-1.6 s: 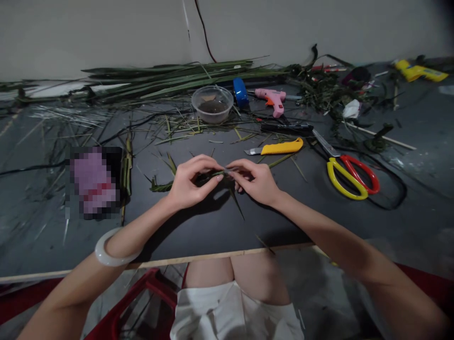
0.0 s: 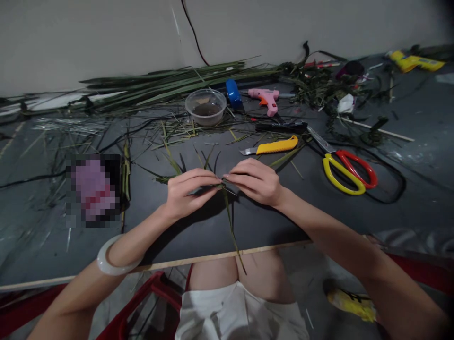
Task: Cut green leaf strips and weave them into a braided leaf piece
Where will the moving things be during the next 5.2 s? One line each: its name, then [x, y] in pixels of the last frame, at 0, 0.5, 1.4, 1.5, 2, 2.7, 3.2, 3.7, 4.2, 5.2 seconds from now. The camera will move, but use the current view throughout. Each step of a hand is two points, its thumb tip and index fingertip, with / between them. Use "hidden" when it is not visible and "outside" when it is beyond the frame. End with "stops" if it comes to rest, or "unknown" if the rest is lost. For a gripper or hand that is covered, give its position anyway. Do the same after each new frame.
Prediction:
braided green leaf piece: [204, 189] [203, 178] [199, 179] [199, 179] [197, 180] [200, 179] [202, 189] [203, 181] stops
left hand: [219, 186]/[222, 183] [217, 177]/[220, 173] [216, 173]/[220, 170] [215, 172]/[219, 169] [212, 172]/[218, 171] [214, 175]/[218, 171] [218, 188]/[222, 185] [217, 192]/[223, 195] [219, 185]/[222, 181] [221, 177]/[223, 172]
right hand: [232, 183]/[222, 182] [228, 178]/[221, 181] [220, 178]/[220, 175] [219, 179]/[220, 175] [224, 177]/[216, 179] [220, 178]/[220, 175] [225, 180]/[217, 180] [228, 184]/[221, 186] [226, 182]/[224, 185] [223, 178]/[223, 183]

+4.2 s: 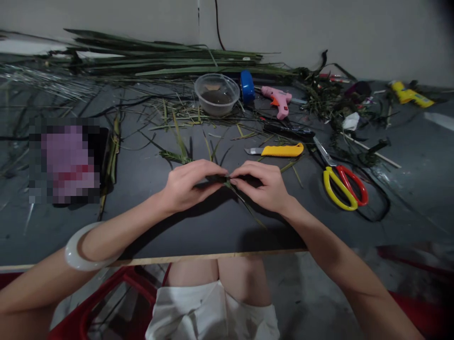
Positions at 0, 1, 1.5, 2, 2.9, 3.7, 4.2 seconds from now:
left hand: [224, 182]/[228, 178] [227, 173]/[229, 168] [226, 175]/[228, 172] [226, 173]/[228, 174] [227, 171]/[226, 165] [225, 173]/[224, 173] [224, 171]/[224, 165]
right hand: [232, 180]/[229, 182] [228, 174]/[226, 180] [235, 174]/[228, 175] [228, 175]/[226, 177] [227, 174]/[223, 174] [226, 174]/[224, 175] [226, 175]/[226, 177]

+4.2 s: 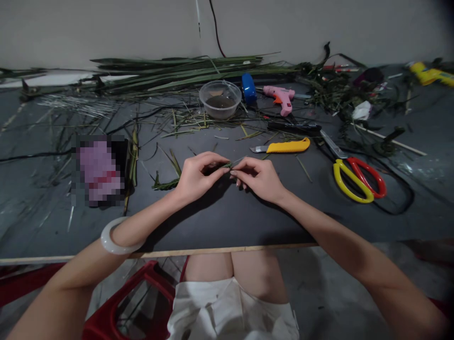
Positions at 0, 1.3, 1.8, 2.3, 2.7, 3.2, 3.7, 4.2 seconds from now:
left hand: [229, 169]/[230, 164] [227, 187]/[233, 188] [230, 185]/[233, 185] [227, 181]/[230, 182] [223, 177]/[227, 179] [224, 172]/[230, 162] [229, 178]/[229, 176] [221, 167]/[222, 166]
right hand: [232, 172]/[233, 175] [246, 177]/[240, 174] [245, 177]/[237, 176] [241, 174]/[240, 178] [238, 178]/[232, 179] [236, 179]/[229, 178] [235, 178]/[227, 179] [257, 170]/[258, 178]

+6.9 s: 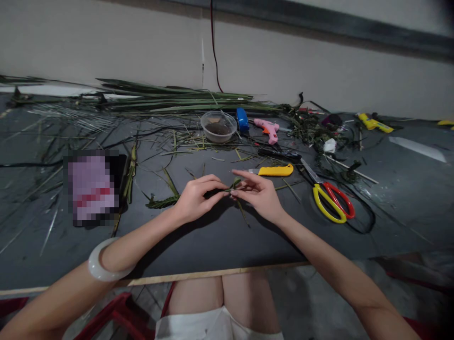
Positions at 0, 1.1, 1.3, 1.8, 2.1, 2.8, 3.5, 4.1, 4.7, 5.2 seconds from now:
left hand: [227, 193]/[229, 192] [227, 189]/[227, 188] [226, 188]/[226, 187] [228, 189]/[226, 188] [227, 186]/[225, 185] [226, 186]/[222, 184] [227, 183]/[225, 180] [230, 184]/[228, 183] [228, 183]/[226, 185] [226, 185]/[227, 185]
right hand: [231, 194]/[231, 173] [232, 190]/[232, 176] [233, 189]/[232, 179] [231, 194]/[233, 184] [228, 195]/[226, 184] [232, 192]/[222, 173] [229, 189]/[224, 187] [230, 191]/[223, 191] [232, 193]/[220, 192] [223, 194]/[219, 190]

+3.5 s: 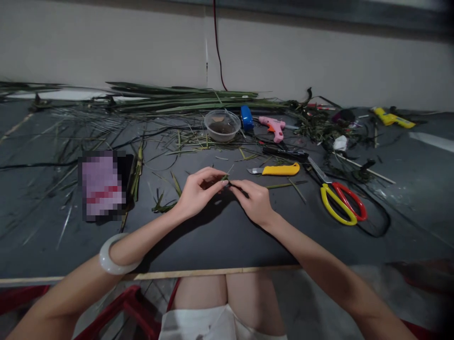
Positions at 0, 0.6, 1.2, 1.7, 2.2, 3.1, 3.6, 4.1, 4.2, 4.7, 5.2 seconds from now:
braided green leaf piece: [207, 185] [209, 188] [209, 192] stops
left hand: [229, 183]/[228, 179] [232, 183]/[230, 182] [230, 182]/[228, 184] [228, 184]/[229, 184] [232, 187]/[232, 185] [232, 189]/[232, 194] [230, 190]/[230, 189] [231, 189]/[229, 190] [233, 192]/[231, 192] [232, 187]/[229, 188] [234, 191]/[232, 190]
right hand: [231, 189]/[226, 187] [233, 190]/[226, 190] [234, 193]/[223, 191] [225, 193]/[222, 189] [229, 193]/[227, 190] [232, 190]/[232, 191] [239, 192]/[234, 184] [250, 185]/[241, 179] [251, 182]/[244, 179] [257, 180]/[246, 175] [246, 176]/[247, 174]

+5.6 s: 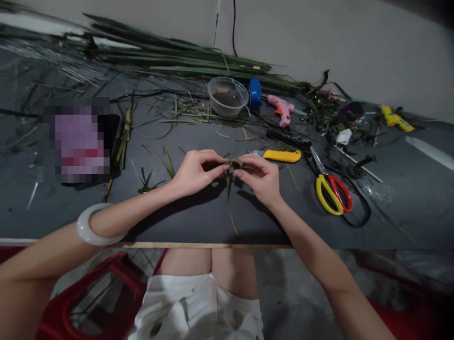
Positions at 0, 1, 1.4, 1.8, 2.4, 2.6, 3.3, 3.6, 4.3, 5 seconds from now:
braided green leaf piece: [209, 169] [212, 171] [210, 170] [209, 166] [207, 163] [204, 160] [207, 167] [207, 181] [205, 175] [212, 179]
left hand: [232, 168]/[231, 168] [234, 172]/[233, 172] [233, 170]/[232, 171] [231, 164]/[230, 165] [231, 160]/[228, 160] [229, 155]/[228, 152] [232, 165]/[233, 160] [231, 177]/[236, 174] [230, 171]/[234, 168] [229, 176]/[241, 172]
right hand: [233, 172]/[234, 167] [250, 156]/[248, 153] [243, 161]/[236, 160] [236, 170]/[233, 157] [229, 171]/[230, 174] [227, 178]/[230, 181] [232, 179]/[230, 180] [229, 182]/[228, 181] [250, 170]/[245, 174] [229, 180]/[226, 176]

